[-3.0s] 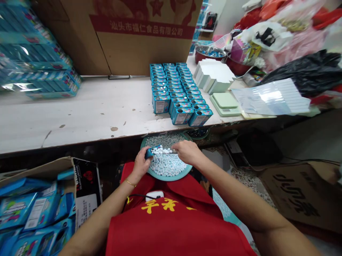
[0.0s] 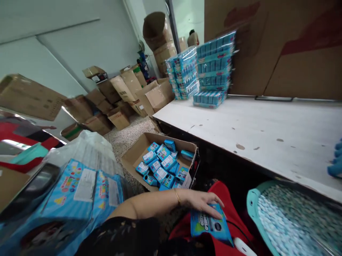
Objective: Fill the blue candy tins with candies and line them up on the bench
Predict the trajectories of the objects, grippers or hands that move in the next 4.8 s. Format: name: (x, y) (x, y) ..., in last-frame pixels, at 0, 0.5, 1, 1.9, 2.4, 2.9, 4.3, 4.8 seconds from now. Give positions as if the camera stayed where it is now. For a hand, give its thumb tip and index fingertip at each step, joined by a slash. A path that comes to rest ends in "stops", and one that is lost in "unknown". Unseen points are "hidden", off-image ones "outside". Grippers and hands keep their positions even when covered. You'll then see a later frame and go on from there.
blue candy tin: (210, 223) (195, 208) (219, 201) (297, 210) (284, 201) (268, 189) (276, 192) (281, 195)
narrow metal scoop: hidden hidden (318, 249) outside outside (331, 241) (321, 241) outside
left hand: (225, 224)/(228, 208) (203, 210)/(207, 197) (223, 209)/(222, 196) (304, 224)/(301, 206) (288, 212)/(283, 196) (272, 198)/(267, 185) (281, 202)/(274, 187) (283, 205)/(281, 190)

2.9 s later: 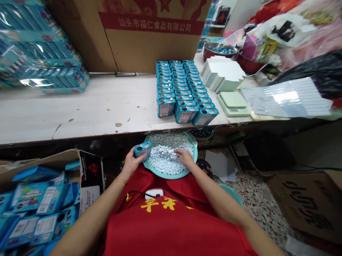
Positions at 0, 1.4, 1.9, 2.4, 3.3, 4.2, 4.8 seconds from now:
blue candy tin: (143, 150) (146, 149) (149, 149) (156, 150) (145, 149) (157, 151) (146, 151)
left hand: (146, 155)/(142, 147) (149, 154)/(145, 146) (151, 154)/(148, 145) (155, 155)/(156, 146) (149, 154)/(144, 147) (157, 156)/(156, 147) (149, 156)/(146, 148)
right hand: (178, 154)/(174, 152) (176, 156)/(171, 154) (181, 148)/(175, 148) (176, 145)/(173, 147) (172, 155)/(168, 154) (178, 149)/(175, 151) (176, 157)/(172, 156)

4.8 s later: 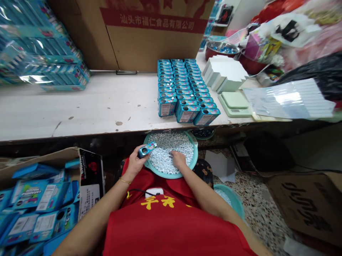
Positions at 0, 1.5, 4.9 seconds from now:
blue candy tin: (147, 150) (149, 143) hidden
narrow metal scoop: (170, 154) (184, 150) hidden
left hand: (150, 155)/(146, 146) (146, 148)/(148, 138) (90, 236)/(101, 204)
right hand: (176, 157)/(172, 155) (198, 152)/(190, 151) unknown

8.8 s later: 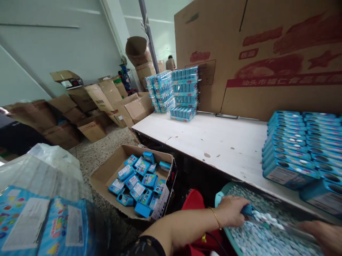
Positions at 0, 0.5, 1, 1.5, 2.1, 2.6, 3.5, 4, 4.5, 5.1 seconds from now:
blue candy tin: (248, 210) (243, 204) (233, 194) (240, 201) (232, 196) (256, 219) (240, 203) (236, 204) (241, 209) (238, 206)
narrow metal scoop: hidden hidden (281, 242) (279, 220) (307, 232) outside (286, 230) (283, 223) (297, 238) (274, 251)
left hand: (251, 221)/(253, 207) (243, 213)/(238, 195) (237, 203)/(231, 191) (247, 210)/(249, 200) (241, 206)/(236, 193) (252, 219)/(258, 211) (242, 208)/(243, 198) (240, 210)/(241, 198) (251, 218)/(246, 204) (235, 209)/(239, 198)

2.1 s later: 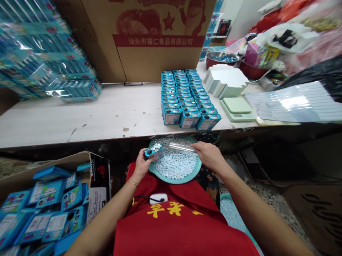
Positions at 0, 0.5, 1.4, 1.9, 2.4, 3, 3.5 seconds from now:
blue candy tin: (154, 152) (169, 156) (159, 153) (158, 155) (161, 156) stops
narrow metal scoop: (182, 147) (187, 159) (176, 153) (172, 151) (179, 154) (178, 165) (175, 157)
left hand: (156, 157)/(152, 150) (164, 159)/(165, 152) (157, 158)/(157, 150) (157, 159)/(155, 151) (163, 160)/(159, 152) (154, 161)/(154, 152) (156, 162)/(157, 152)
right hand: (195, 149)/(189, 147) (198, 161)/(194, 162) (186, 153)/(180, 154) (186, 152)/(181, 153) (191, 155)/(183, 154) (188, 166)/(182, 165) (186, 157)/(178, 157)

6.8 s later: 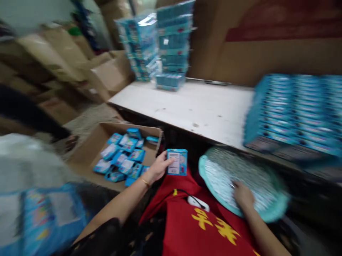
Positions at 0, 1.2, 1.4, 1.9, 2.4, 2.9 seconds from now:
blue candy tin: (177, 162) (232, 165) (231, 165) (231, 164) (217, 156) (228, 162)
narrow metal scoop: (233, 185) (258, 172) (258, 171) (270, 180) (236, 180) (253, 172)
left hand: (174, 159)/(173, 154) (232, 170)/(234, 161) (231, 170)/(234, 162) (228, 168)/(230, 159) (218, 160)/(215, 150) (227, 166)/(229, 157)
right hand: (236, 185)/(229, 181) (282, 182)/(267, 180) (280, 177)/(267, 175) (302, 195)/(283, 191) (243, 181)/(236, 176) (276, 183)/(262, 177)

